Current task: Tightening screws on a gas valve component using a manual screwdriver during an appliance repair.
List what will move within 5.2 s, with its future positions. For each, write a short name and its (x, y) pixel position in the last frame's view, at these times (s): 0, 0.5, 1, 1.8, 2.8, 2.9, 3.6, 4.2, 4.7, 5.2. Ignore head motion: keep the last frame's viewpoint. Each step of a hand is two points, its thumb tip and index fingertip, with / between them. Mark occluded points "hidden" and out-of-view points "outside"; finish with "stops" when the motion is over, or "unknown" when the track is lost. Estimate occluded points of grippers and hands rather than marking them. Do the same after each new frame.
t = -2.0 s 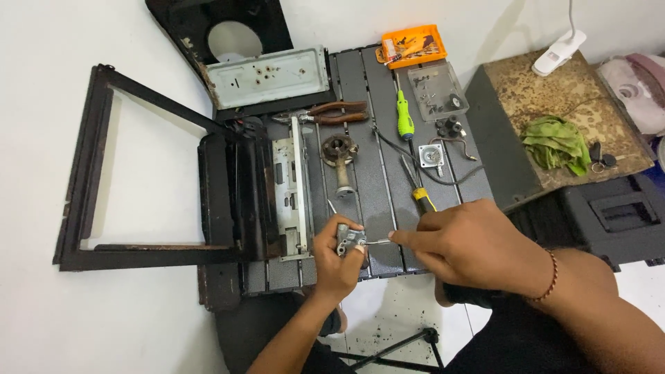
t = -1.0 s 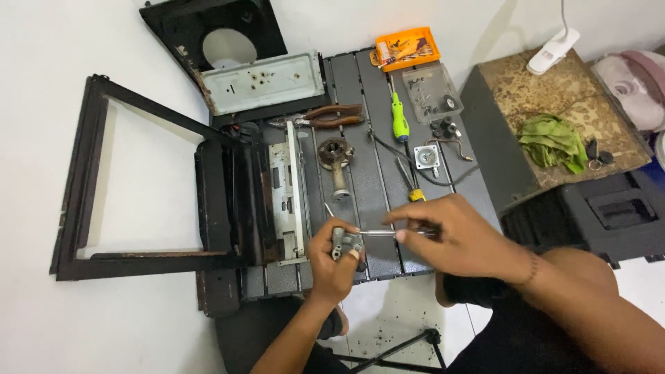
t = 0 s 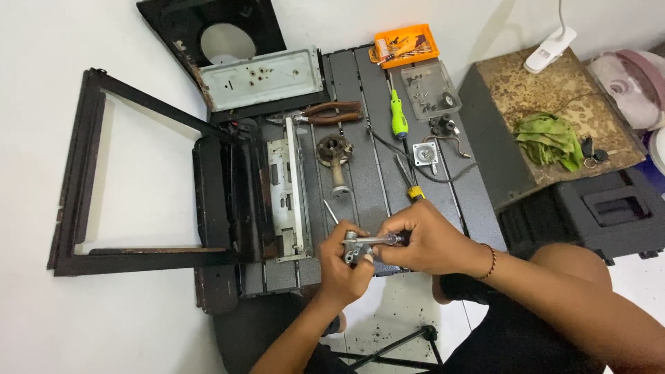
grey metal gas valve body: (356, 249) (354, 247) (355, 246) (356, 243) (357, 250) (358, 249) (352, 244) (345, 239) (346, 240) (352, 243)
small screwdriver with clear dark handle: (377, 240) (373, 241) (376, 234) (368, 235) (369, 252) (370, 250) (390, 222) (383, 237) (392, 241) (387, 239)
left hand: (368, 257)/(366, 242) (365, 253)/(363, 240) (367, 248)/(365, 241) (367, 251)/(367, 243) (374, 266)/(375, 256) (375, 262)/(375, 253) (363, 253)/(365, 238) (353, 247)/(358, 238) (357, 246)/(361, 238) (364, 251)/(367, 236)
right hand: (381, 250)/(387, 258) (372, 248)/(386, 253) (372, 247)/(369, 248) (379, 249)/(357, 242) (378, 258)/(372, 264) (379, 258)/(373, 264) (387, 236)/(365, 222) (416, 241)/(382, 232) (418, 249)/(381, 238) (392, 242)/(378, 235)

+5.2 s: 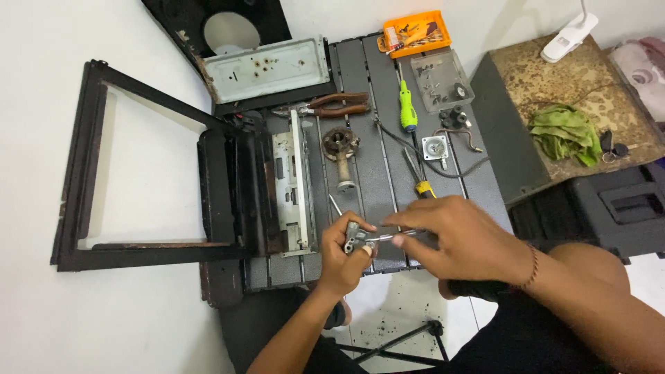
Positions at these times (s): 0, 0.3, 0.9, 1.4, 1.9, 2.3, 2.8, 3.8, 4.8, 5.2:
left hand: (370, 247)/(373, 232) (371, 254)/(374, 238) (376, 258)/(376, 242) (373, 252)/(376, 240) (376, 252)/(378, 237) (374, 253)/(375, 240) (373, 252)/(374, 243) (362, 243)/(366, 230) (363, 240)/(367, 232) (360, 242)/(359, 227)
right hand: (398, 239)/(384, 231) (381, 249)/(387, 258) (384, 249)/(391, 259) (386, 246)/(386, 250) (387, 245)/(386, 248) (388, 247)/(390, 251) (383, 248)/(378, 252) (413, 249)/(389, 243) (419, 247)/(382, 237) (395, 250)/(380, 264)

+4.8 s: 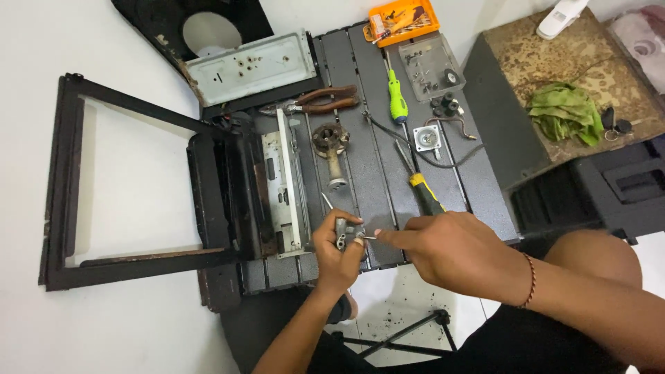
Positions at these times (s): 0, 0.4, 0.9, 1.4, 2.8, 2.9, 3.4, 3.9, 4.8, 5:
small screwdriver with clear dark handle: (382, 238) (385, 244) (403, 195) (375, 195) stops
left hand: (358, 237)/(361, 228) (355, 240)/(354, 224) (355, 244)/(357, 227) (352, 233)/(357, 220) (360, 238)/(360, 223) (363, 239)/(362, 224) (367, 236)/(367, 224) (357, 230)/(365, 193) (349, 214)/(364, 226) (338, 209)/(365, 223)
right hand: (415, 242)/(377, 233) (390, 246)/(376, 261) (413, 198)/(399, 192) (366, 216)/(354, 206) (380, 229)/(372, 231) (378, 227)/(369, 230) (386, 228)/(385, 238) (397, 229)/(388, 235) (377, 240)/(376, 238) (373, 224)/(369, 229)

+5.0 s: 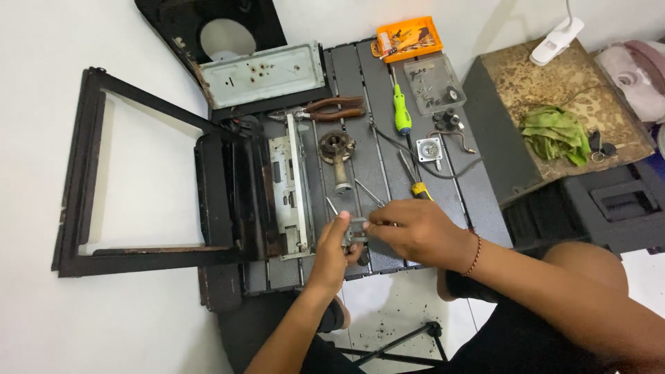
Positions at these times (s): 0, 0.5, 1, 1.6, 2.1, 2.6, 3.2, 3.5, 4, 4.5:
left hand: (342, 213)/(367, 228) (338, 211)/(360, 230) (341, 212)/(358, 231) (343, 214)/(364, 229) (347, 215)/(364, 236) (350, 214)/(354, 234) (337, 211)/(342, 231) (337, 207)/(341, 232) (339, 207)/(348, 232) (345, 211)/(352, 239)
right hand: (378, 228)/(373, 233) (379, 228)/(366, 230) (378, 227)/(368, 225) (380, 231)/(370, 226) (380, 237)/(367, 231) (373, 244)/(367, 239) (367, 234)/(353, 226) (374, 226)/(358, 221) (372, 230)/(358, 222) (371, 238)/(357, 229)

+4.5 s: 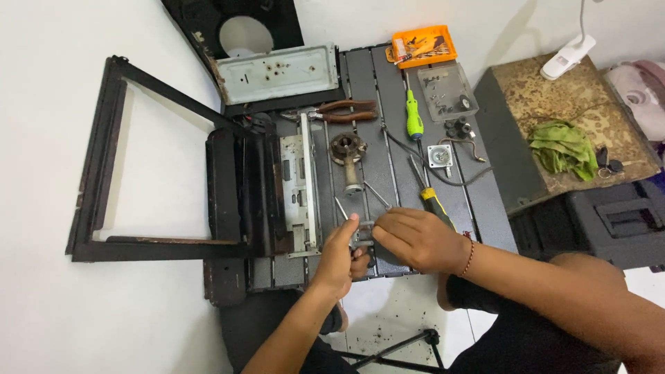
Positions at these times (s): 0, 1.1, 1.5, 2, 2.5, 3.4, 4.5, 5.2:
grey metal gas valve body: (359, 235) (359, 238) (355, 241) (372, 254) (370, 244) (356, 239) stops
small metal valve pin with spring: hidden hidden hidden hidden (386, 233) hidden (370, 227) (374, 223)
left hand: (355, 212)/(360, 240) (344, 223)/(360, 242) (337, 229)/(359, 237) (383, 265)/(369, 236) (375, 254)/(373, 233) (350, 213)/(367, 237) (352, 223)/(369, 216) (344, 221)/(364, 216)
right hand: (382, 240)/(368, 231) (381, 228)/(366, 227) (372, 229)/(362, 230) (382, 238)/(374, 237) (383, 233)/(377, 230) (379, 243)/(370, 240) (379, 225)/(373, 223) (378, 226)/(372, 220)

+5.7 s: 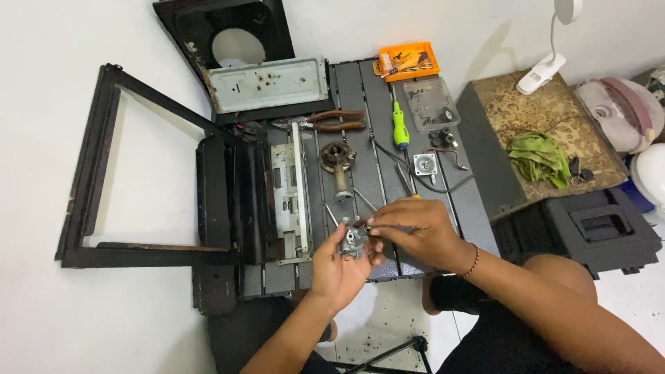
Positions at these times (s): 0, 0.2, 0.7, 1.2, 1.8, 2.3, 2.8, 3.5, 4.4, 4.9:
small metal valve pin with spring: (368, 228) (366, 228) (371, 222) (375, 217) (373, 219) (374, 216) (367, 226) (385, 195) (443, 97) (439, 101)
right hand: (372, 228)/(366, 225) (371, 228)/(365, 225) (373, 232)/(368, 228) (381, 218)/(380, 218) (378, 220)/(373, 212) (374, 221)/(367, 211) (367, 230)/(366, 224) (386, 198)/(387, 185) (436, 96)/(439, 92) (439, 100)/(438, 98)

